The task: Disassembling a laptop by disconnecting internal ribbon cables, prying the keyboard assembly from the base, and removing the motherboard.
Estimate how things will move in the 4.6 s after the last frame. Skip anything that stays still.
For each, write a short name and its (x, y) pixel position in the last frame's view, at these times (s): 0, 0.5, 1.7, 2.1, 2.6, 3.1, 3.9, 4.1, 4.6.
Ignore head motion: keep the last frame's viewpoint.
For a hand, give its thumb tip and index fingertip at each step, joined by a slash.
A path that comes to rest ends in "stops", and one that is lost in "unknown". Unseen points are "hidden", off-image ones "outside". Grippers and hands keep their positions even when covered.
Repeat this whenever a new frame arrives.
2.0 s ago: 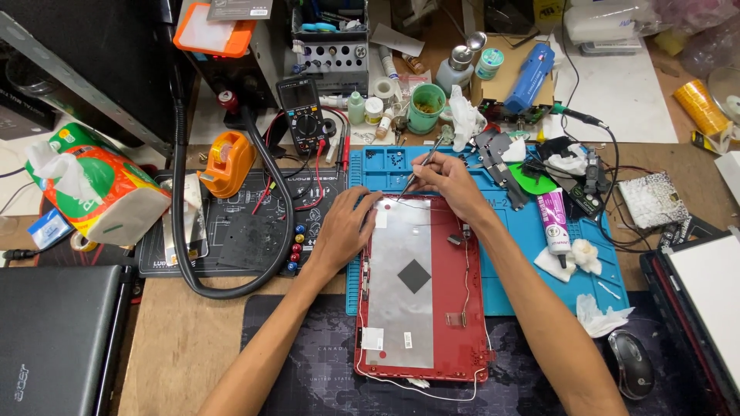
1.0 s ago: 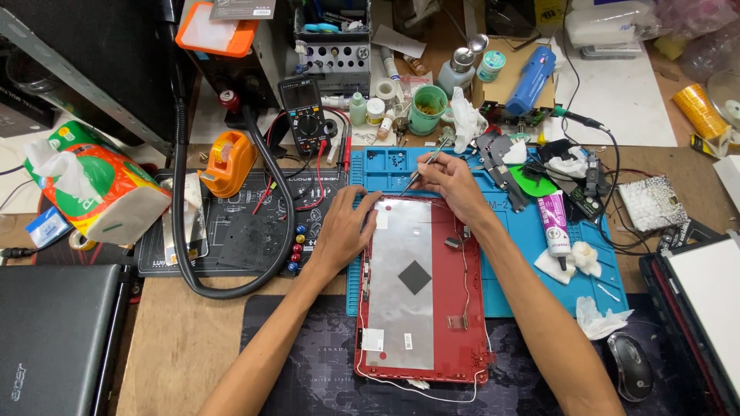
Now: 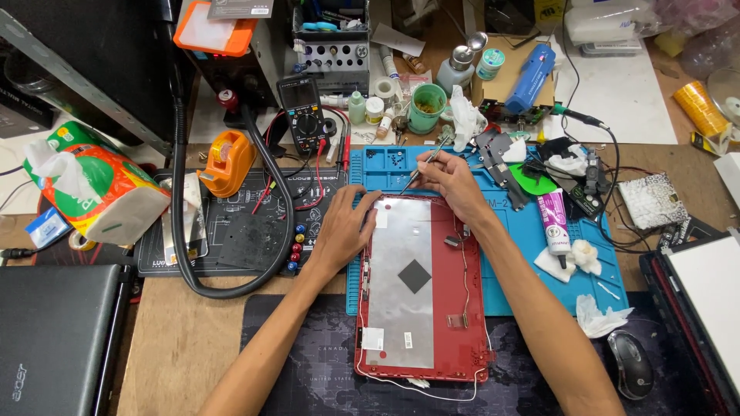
metal tweezers: (422, 168) (424, 166) (424, 166) (425, 165) (427, 163) (431, 164) (451, 162) (419, 184) (409, 189)
left hand: (372, 210)/(378, 194) (371, 210)/(378, 195) (372, 210)/(378, 194) (373, 211)/(378, 195) (372, 209)/(378, 195) (373, 209)/(375, 195) (359, 205)/(374, 198) (351, 204)/(372, 196) (352, 205)/(374, 198)
right hand: (417, 165)/(415, 158) (418, 165)/(416, 158) (419, 164)/(417, 158) (420, 164)/(418, 157) (420, 164)/(418, 155) (423, 162)/(421, 154) (439, 164)/(444, 154) (408, 186)/(414, 179) (399, 193)/(404, 184)

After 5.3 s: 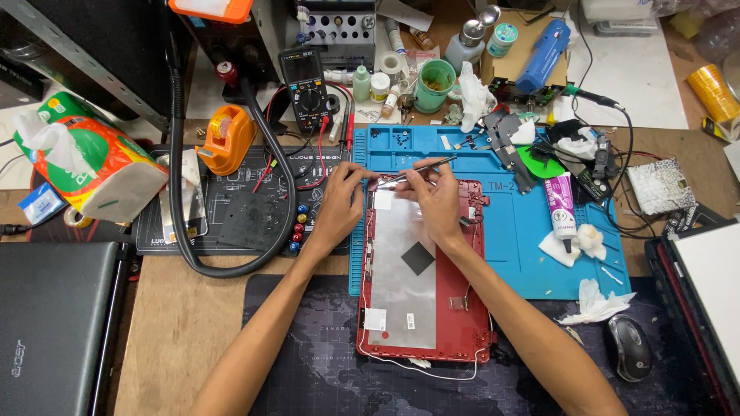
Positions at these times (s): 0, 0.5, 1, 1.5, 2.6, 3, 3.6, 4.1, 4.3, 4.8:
metal tweezers: (416, 170) (415, 172) (419, 170) (413, 180) (415, 187) (413, 189) (409, 203) (410, 205) (409, 206) (407, 215)
left hand: (356, 186)/(379, 178) (357, 187)/(378, 182) (359, 189)/(375, 189) (361, 191)/(376, 192) (360, 213)/(376, 209) (360, 217)/(374, 222) stops
right hand: (410, 172)/(415, 164) (413, 170)/(418, 163) (410, 173)/(414, 164) (402, 184)/(405, 175) (410, 190)/(411, 179) (409, 192)/(410, 181) (399, 209)/(400, 196) (406, 207)/(407, 197) (406, 208)/(406, 198) (404, 212)/(405, 204)

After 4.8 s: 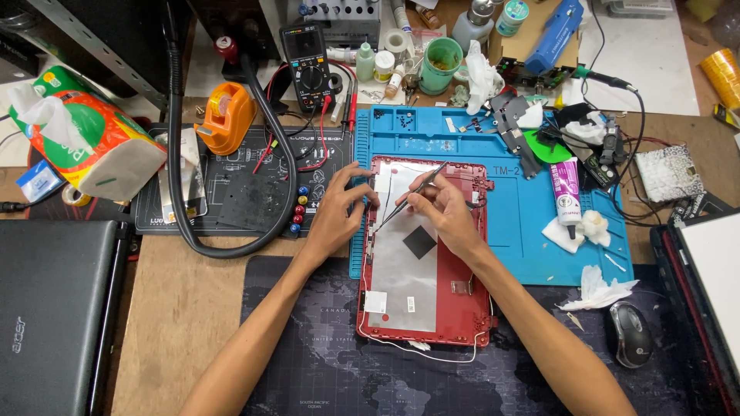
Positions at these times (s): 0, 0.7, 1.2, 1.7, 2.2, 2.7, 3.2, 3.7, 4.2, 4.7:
red laptop lid with silver foil lining: (427, 252) (428, 251) (428, 253) (428, 253) (430, 253) (429, 252) (421, 225) (427, 215) (425, 216) (420, 216)
metal tweezers: (409, 199) (412, 196) (413, 198) (445, 179) (497, 219) (503, 230) (501, 242) (489, 256) (519, 216) (505, 202)
left hand: (360, 202)/(376, 207) (360, 200)/(378, 206) (362, 199)/(378, 207) (365, 218)/(383, 217) (371, 233)/(378, 214) (370, 221)/(379, 213) (391, 177)/(402, 163) (429, 154)/(442, 144) (349, 205)/(356, 193) (347, 254)/(341, 223)
right hand: (407, 196)/(408, 187) (409, 194)/(409, 185) (409, 194)/(409, 185) (442, 177)/(437, 168) (488, 221)/(489, 223) (488, 233)/(490, 224) (480, 246)/(476, 238) (470, 259)/(457, 249) (500, 217)/(498, 222) (495, 204)/(509, 194)

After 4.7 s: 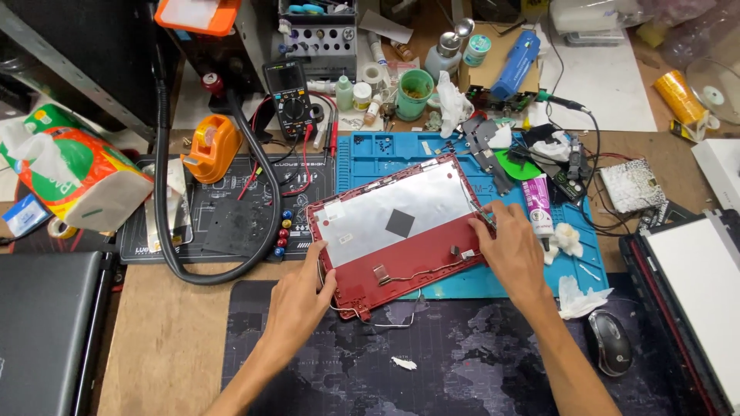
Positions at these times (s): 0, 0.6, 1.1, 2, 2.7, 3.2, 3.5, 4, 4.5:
red laptop lid with silver foil lining: (402, 235) (403, 234) (402, 235) (405, 241) (571, 258) (725, 300) (725, 305) (723, 304) outside
metal tweezers: (482, 217) (476, 216) (476, 211) (495, 213) (692, 297) outside outside outside outside
white-backed LCD panel with black frame: (701, 295) (701, 295) (701, 295) (701, 295) (701, 295) (701, 295) (701, 295) outside (739, 371)
left hand: (332, 274)/(326, 245) (330, 229)/(329, 211) (350, 273)/(341, 242) (327, 271)/(329, 239) (492, 233)/(500, 213) (683, 220)/(693, 225) (679, 227)/(692, 229) (675, 225)/(684, 212) (708, 202)/(729, 189)
right hand: (473, 220)/(486, 210) (476, 224)/(476, 212) (468, 216)/(473, 206) (475, 216)/(488, 205) (660, 290)/(670, 284) outside outside outside outside

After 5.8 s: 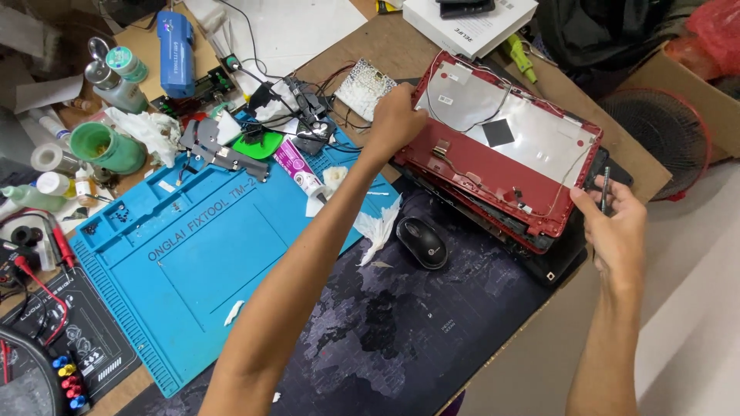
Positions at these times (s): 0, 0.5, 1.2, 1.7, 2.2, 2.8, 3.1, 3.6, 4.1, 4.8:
red laptop lid with silver foil lining: (495, 142) (512, 131) (496, 69) (474, 62) (472, 119) (470, 127) (484, 131) (477, 134) stops
metal tweezers: (605, 193) (631, 188) hidden hidden hidden hidden hidden hidden (300, 195) (194, 248)
green motherboard: hidden hidden (482, 182) (506, 186) (687, 122) (494, 127) (488, 131) (477, 129) (487, 132) (487, 132)
white-backed LCD panel with black frame: (515, 225) (537, 219) (561, 159) (537, 149) (510, 203) (498, 203) hidden hidden hidden hidden
red keyboard palmrest assembly: (486, 215) (502, 210) (511, 166) (485, 155) (472, 200) (472, 208) (476, 205) (455, 203) stops
left hand: (416, 113)/(407, 106) (445, 93)/(440, 94) (394, 56)/(397, 55) (376, 56)/(381, 54) (395, 95)/(379, 84) (405, 104)/(409, 112) (413, 98)/(400, 78) (386, 126)/(388, 102) (294, 202)/(300, 186) (154, 279)/(173, 282)
right hand: (578, 187)/(592, 180) (601, 182)/(617, 172) (515, 188)/(548, 181) (514, 209)/(545, 143) (668, 166)/(733, 138) (497, 170)/(533, 116) (489, 169)/(527, 120) (469, 151)/(500, 125) (312, 220)/(297, 194) (195, 250)/(191, 237)

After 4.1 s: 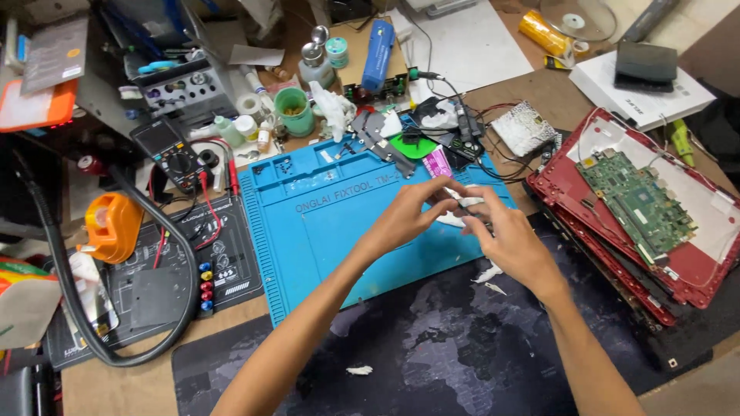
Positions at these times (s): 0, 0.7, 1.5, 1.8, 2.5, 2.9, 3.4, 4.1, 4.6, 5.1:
metal tweezers: (460, 199) (349, 213) (338, 230) (338, 229) (343, 231) (376, 209) hidden hidden hidden hidden
green motherboard: (636, 203) (636, 203) (636, 203) (636, 203) (636, 203) (636, 203) (636, 203) (618, 201) (594, 170) (407, 204)
left hand: (460, 203)/(468, 191) (312, 227)/(323, 235) (230, 197)/(242, 198) (235, 198)/(246, 200) (241, 196)/(252, 200) (294, 188)/(305, 200) (506, 185)/(490, 205) (531, 176)/(521, 198) (542, 209)/(544, 174) (417, 262)/(395, 166)
right hand: (464, 224)/(456, 197) (354, 215)/(346, 203) (341, 224)/(336, 219) (340, 226)/(336, 220) (346, 215)/(340, 223) (373, 212)/(373, 232) (537, 190)/(566, 196) (583, 183)/(611, 150) (548, 169)/(577, 108) (397, 175)/(399, 112)

